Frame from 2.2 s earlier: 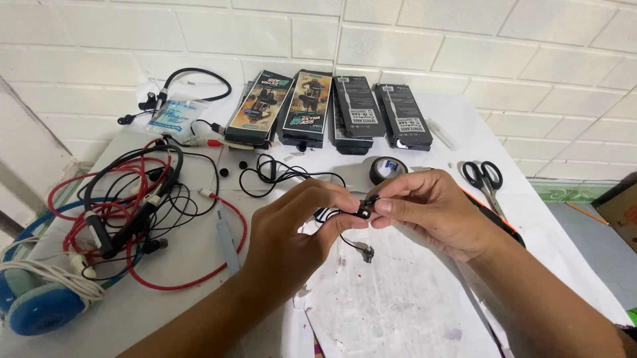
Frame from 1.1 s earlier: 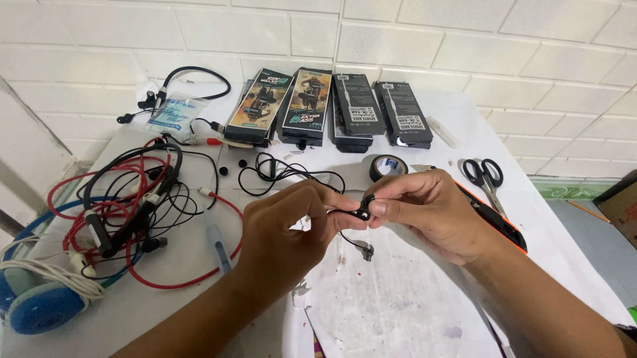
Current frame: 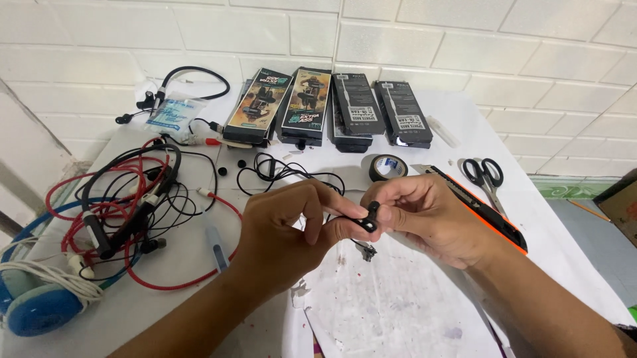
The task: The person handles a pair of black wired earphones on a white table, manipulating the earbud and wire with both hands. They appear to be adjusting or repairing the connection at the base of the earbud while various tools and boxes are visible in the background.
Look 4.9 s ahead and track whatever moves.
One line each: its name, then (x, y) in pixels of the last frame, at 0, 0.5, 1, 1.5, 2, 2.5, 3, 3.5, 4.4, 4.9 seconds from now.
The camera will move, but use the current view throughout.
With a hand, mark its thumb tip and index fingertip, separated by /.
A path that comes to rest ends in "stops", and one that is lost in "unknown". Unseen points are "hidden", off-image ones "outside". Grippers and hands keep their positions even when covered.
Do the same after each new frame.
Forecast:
black wired earphones: (340, 216) (342, 219) (344, 218) (343, 215) (339, 211) (338, 205) (338, 199) (336, 203) (342, 194) (338, 196)
left hand: (371, 227)/(308, 241) (364, 231)/(305, 243) (364, 231)/(314, 242) (363, 224)/(321, 239) (355, 217)/(313, 236) (352, 211)/(307, 233) (355, 206)/(301, 229) (344, 205)/(311, 230) (348, 205)/(302, 220) (344, 199)/(356, 190)
right hand: (378, 213)/(375, 224) (380, 216)/(377, 226) (382, 213)/(373, 220) (381, 213)/(373, 216) (380, 209)/(373, 217) (375, 205)/(370, 210) (370, 202)/(367, 199) (366, 203)/(357, 207) (366, 199)/(358, 202) (364, 197)/(354, 203)

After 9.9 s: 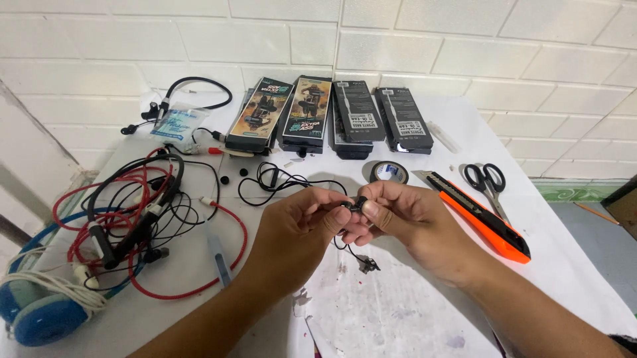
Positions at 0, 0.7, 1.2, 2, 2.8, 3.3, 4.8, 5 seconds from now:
left hand: (346, 209)/(352, 204) (345, 212)/(346, 204) (348, 211)/(348, 207) (349, 220)/(352, 212) (345, 217)/(348, 211) (338, 212)/(335, 218) (340, 209)/(336, 198) (340, 210)/(336, 199)

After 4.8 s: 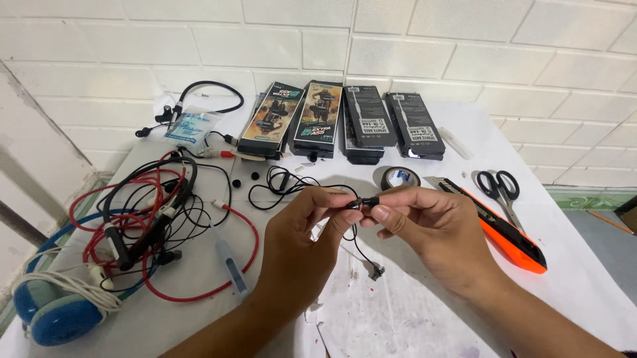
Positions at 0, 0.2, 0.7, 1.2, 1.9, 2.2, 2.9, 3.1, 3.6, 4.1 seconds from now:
black wired earphones: (348, 204) (350, 204) (352, 205) (352, 207) (355, 208) (354, 208) (356, 211) stops
left hand: (352, 214)/(349, 203) (353, 216)/(348, 204) (356, 216)/(354, 206) (358, 217)/(353, 207) (358, 218)/(353, 209) (357, 217)/(355, 208) (354, 220)/(356, 214) (354, 219)/(358, 210) (357, 221)/(359, 217) (356, 221)/(362, 211)
right hand: (376, 211)/(369, 208) (376, 214)/(371, 206) (377, 218)/(374, 206) (375, 223)/(374, 210) stops

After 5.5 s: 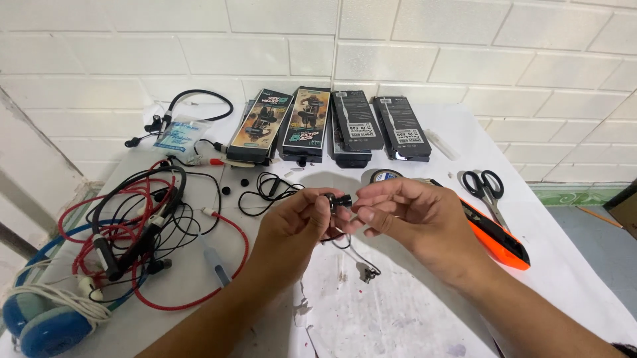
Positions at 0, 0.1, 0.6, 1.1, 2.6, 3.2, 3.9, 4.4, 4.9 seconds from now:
black wired earphones: (334, 204) (335, 206) (339, 210) (343, 216) (344, 224) (337, 213) (338, 221) stops
left hand: (327, 201)/(343, 198) (330, 203)/(347, 201) (336, 209)/(353, 206) (341, 217)/(357, 213) (341, 218)/(360, 216) (348, 224)/(350, 197) (355, 233)/(347, 204) (352, 236)/(346, 204) (342, 212)/(347, 196)
right hand: (362, 217)/(356, 198) (363, 215)/(358, 194) (363, 217)/(368, 183) (362, 227)/(369, 192) (367, 238)/(366, 200) (365, 218)/(355, 200) (359, 227)/(359, 210) (355, 224)/(356, 214) (358, 217)/(356, 205)

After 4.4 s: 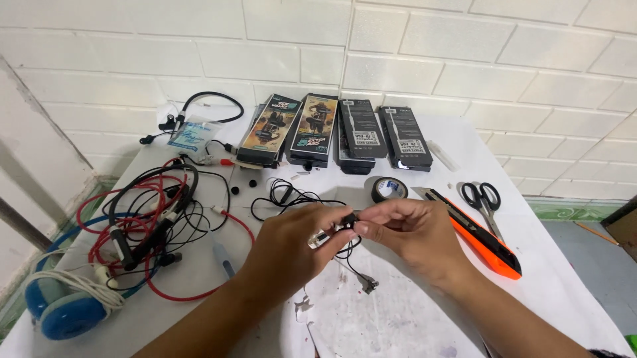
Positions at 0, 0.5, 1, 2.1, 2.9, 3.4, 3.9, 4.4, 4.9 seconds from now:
black wired earphones: (341, 224) (345, 222) (344, 225) (333, 243) (338, 240) (342, 224) (346, 221) (343, 235) (343, 232)
small black ear tip: (308, 166) (308, 166) (308, 166) (308, 166) (307, 167) (319, 185) (340, 215) (349, 230) hidden
left hand: (355, 239)/(350, 209) (346, 217)/(352, 202) (346, 221)/(348, 215) (323, 218)/(319, 214) (316, 169)/(300, 168) (325, 184)/(328, 178) (340, 217)/(334, 211) (347, 234)/(345, 227) (344, 225)/(341, 226)
right hand: (358, 229)/(358, 219) (361, 222)/(359, 210) (359, 226)/(364, 211) (383, 320)/(361, 285) (359, 319)/(370, 300) (377, 236)/(367, 222) (369, 219)/(362, 208) (361, 236)/(350, 223) (355, 237)/(354, 232)

